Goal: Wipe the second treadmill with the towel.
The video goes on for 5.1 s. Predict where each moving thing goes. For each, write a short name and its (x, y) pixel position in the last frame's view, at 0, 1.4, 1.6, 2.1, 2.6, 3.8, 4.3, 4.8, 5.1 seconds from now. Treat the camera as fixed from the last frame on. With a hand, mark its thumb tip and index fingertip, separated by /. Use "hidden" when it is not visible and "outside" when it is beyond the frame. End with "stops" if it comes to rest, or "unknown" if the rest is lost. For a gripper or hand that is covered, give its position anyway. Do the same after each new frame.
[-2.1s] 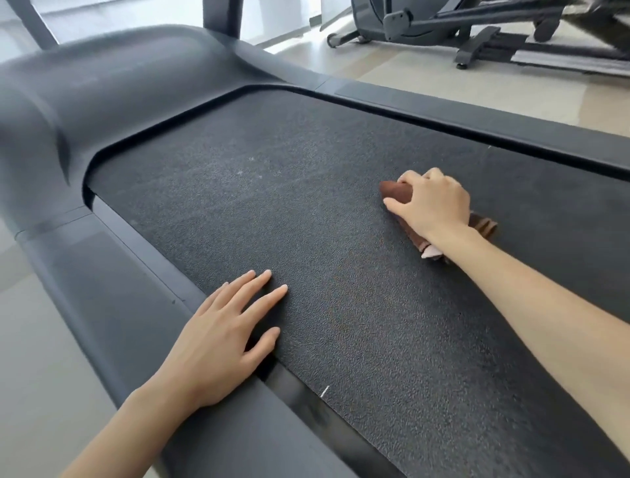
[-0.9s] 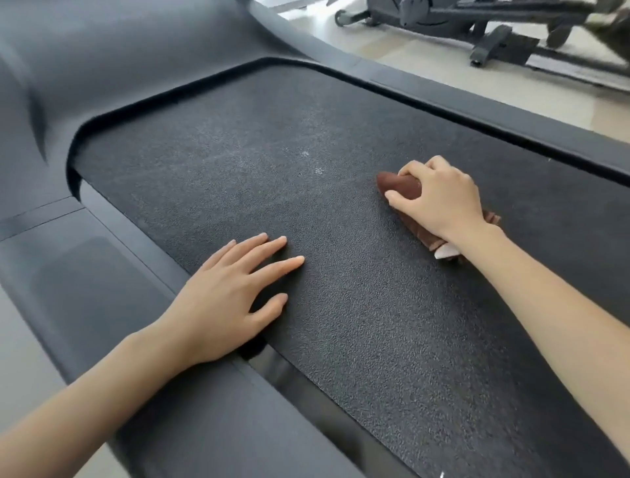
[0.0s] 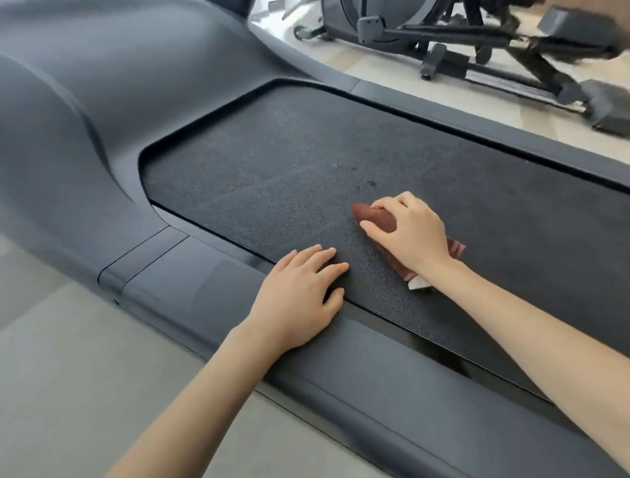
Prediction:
brown towel: (400, 241) (281, 246) (357, 260) (389, 181) (401, 186) (294, 167) (300, 152) (220, 169) (258, 197)
left hand: (342, 284)/(350, 255) (192, 228)/(200, 205) (217, 231)/(207, 204) (297, 223)/(278, 189) (299, 222)/(281, 187) (231, 221)/(230, 201) (203, 217)/(201, 197) (191, 215)/(196, 204) (187, 218)/(191, 212)
right hand: (363, 223)/(371, 211) (241, 253)/(234, 236) (329, 271)/(320, 252) (359, 166)/(363, 157) (374, 175)/(371, 155) (261, 152)/(268, 138) (268, 139)/(273, 127) (184, 166)/(176, 153) (236, 209)/(225, 193)

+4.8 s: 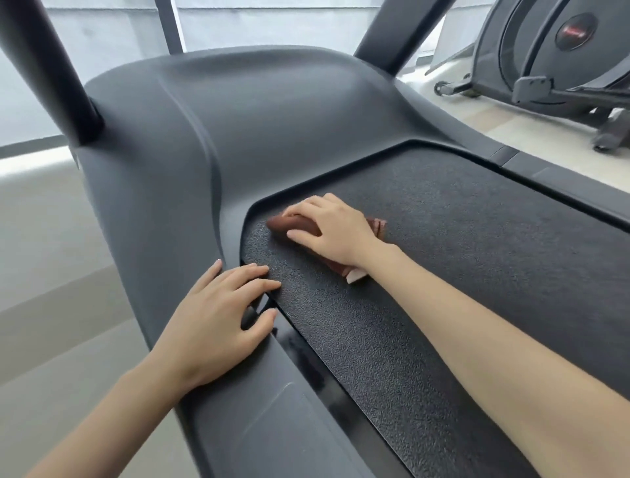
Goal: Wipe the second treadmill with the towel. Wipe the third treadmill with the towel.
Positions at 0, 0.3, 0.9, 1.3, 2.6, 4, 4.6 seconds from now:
brown towel: (325, 241) (360, 296) (617, 386) outside outside hidden hidden
left hand: (275, 310)/(286, 284) (269, 313)/(278, 291) (364, 358)/(354, 301) (454, 476)/(444, 381) outside unknown
right hand: (288, 232)/(284, 215) (330, 305)/(322, 279) (561, 350)/(565, 322) outside outside unknown

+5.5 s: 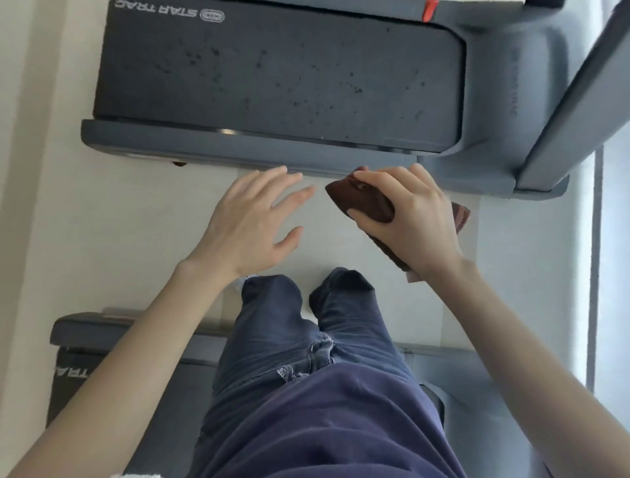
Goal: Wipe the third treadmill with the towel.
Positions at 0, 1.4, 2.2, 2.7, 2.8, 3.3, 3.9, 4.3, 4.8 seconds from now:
brown towel: (389, 215) outside outside outside outside (103, 86) (126, 76) (124, 71) (109, 74)
left hand: (297, 223)/(304, 190) outside outside outside outside (82, 104)/(86, 92) (108, 109)/(108, 97) (104, 111)/(105, 100) (93, 117)/(94, 110)
right hand: (356, 208)/(362, 178) outside outside outside outside (95, 87)/(95, 76) (114, 72)/(116, 65) (107, 68)/(110, 58) (95, 72)/(93, 63)

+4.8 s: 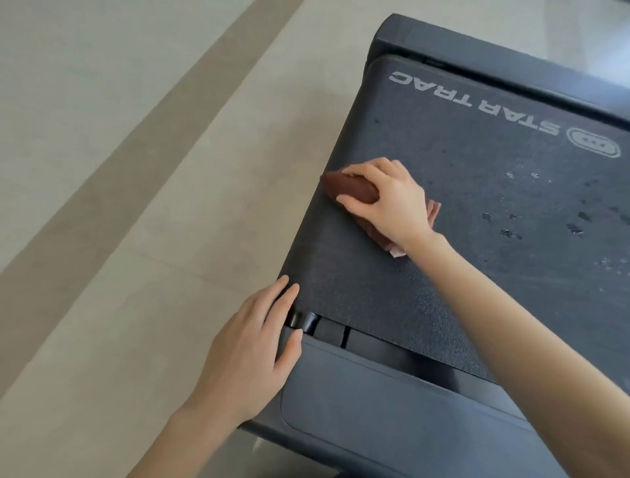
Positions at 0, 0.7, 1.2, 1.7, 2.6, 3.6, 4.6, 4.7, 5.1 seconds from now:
brown towel: (376, 206) (405, 241) (484, 309) (500, 227) (541, 250) (552, 275) (620, 330) outside outside
left hand: (297, 328)/(295, 291) (326, 304)/(317, 264) (395, 269)/(390, 233) (420, 265)/(415, 234) (458, 280)/(454, 241) (462, 302)/(463, 266) (519, 324)/(498, 285) (536, 328)/(515, 288) (575, 350)/(550, 306)
right hand: (339, 192)/(343, 170) (369, 227)/(375, 205) (449, 291)/(460, 268) (468, 201)/(483, 185) (513, 222)/(531, 210) (521, 246)/(538, 232) (575, 316)/(587, 295) (599, 382)/(611, 360) (609, 287)/(620, 267)

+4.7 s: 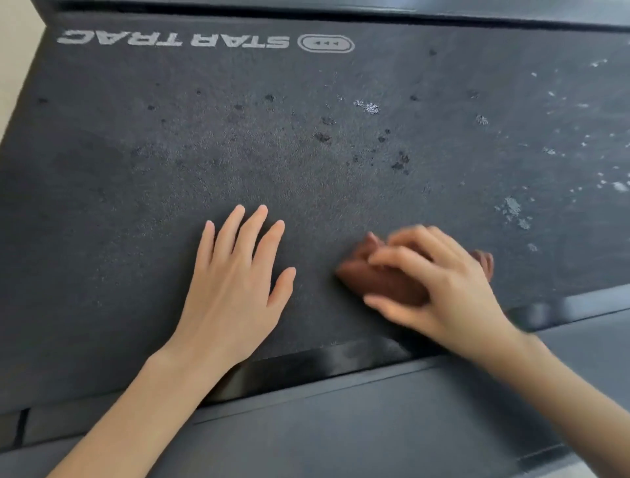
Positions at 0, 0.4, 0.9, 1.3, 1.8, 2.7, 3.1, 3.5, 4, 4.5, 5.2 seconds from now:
brown towel: (408, 281) (401, 190) (478, 270) (427, 151) (507, 276) (476, 223) (550, 207) outside (584, 221) (513, 191) (606, 199)
left hand: (288, 269)/(273, 230) (342, 269)/(321, 231) (363, 258)/(344, 221) (364, 258)/(343, 222) (387, 256)/(372, 215) (412, 259)/(402, 219) (435, 244)/(426, 207) (451, 237)/(441, 205) (479, 232)/(449, 205) (458, 223)/(422, 196) (442, 233)/(423, 196)
right hand: (365, 293)/(372, 261) (357, 184)/(362, 158) (435, 275)/(438, 250) (386, 141)/(395, 119) (466, 281)/(469, 251) (439, 204)/(454, 181) (515, 184)/(530, 166) (619, 171)/outside (543, 193)/(558, 184) (480, 173)/(487, 155) (574, 169)/(592, 163)

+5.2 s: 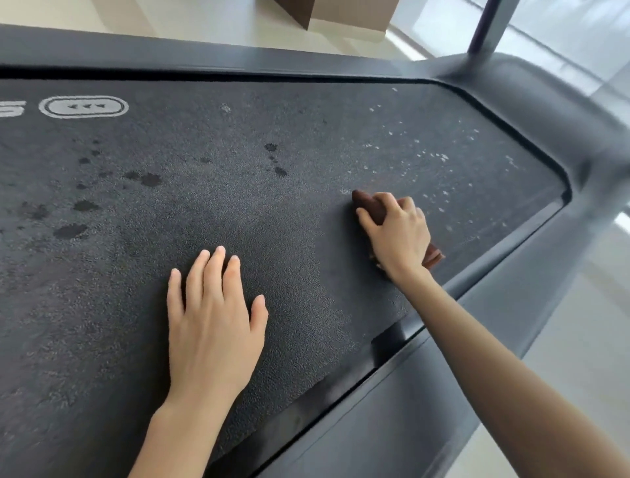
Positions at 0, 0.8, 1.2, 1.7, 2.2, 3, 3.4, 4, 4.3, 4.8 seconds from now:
brown towel: (392, 229) (369, 271) (465, 232) (451, 247) (498, 215) (440, 206) (388, 197) (458, 188) (470, 207) (519, 203)
left hand: (253, 307)/(226, 270) (255, 303)/(230, 264) (339, 291)/(307, 265) (391, 270)/(354, 251) (392, 260)/(373, 236) (383, 266)/(361, 236) (361, 267)/(326, 234) (364, 261)/(340, 233) (418, 234)/(399, 206) (431, 234)/(404, 216)
right hand: (362, 208)/(375, 199) (337, 254)/(343, 231) (441, 216)/(445, 203) (423, 243)/(429, 226) (478, 202)/(481, 191) (417, 190)/(420, 178) (360, 187)/(362, 172) (435, 174)/(438, 163) (445, 192)/(448, 180) (500, 190)/(503, 181)

